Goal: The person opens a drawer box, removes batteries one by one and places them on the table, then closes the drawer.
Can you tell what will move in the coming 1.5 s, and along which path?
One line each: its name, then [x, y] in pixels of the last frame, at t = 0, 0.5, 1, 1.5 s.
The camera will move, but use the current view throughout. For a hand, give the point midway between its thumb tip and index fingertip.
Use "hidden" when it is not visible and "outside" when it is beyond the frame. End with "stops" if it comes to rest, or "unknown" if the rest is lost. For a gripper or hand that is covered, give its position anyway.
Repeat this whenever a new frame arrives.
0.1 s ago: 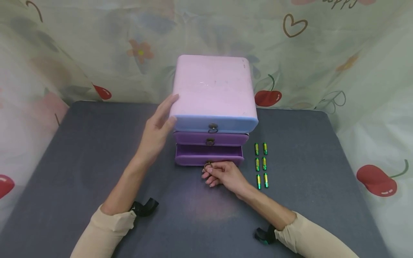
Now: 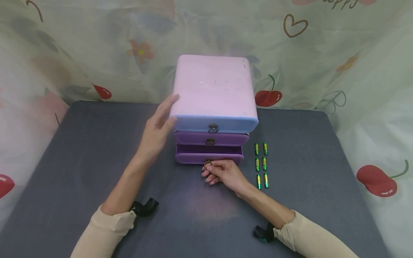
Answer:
right hand: [205, 166] [206, 161] [205, 158] [205, 157]

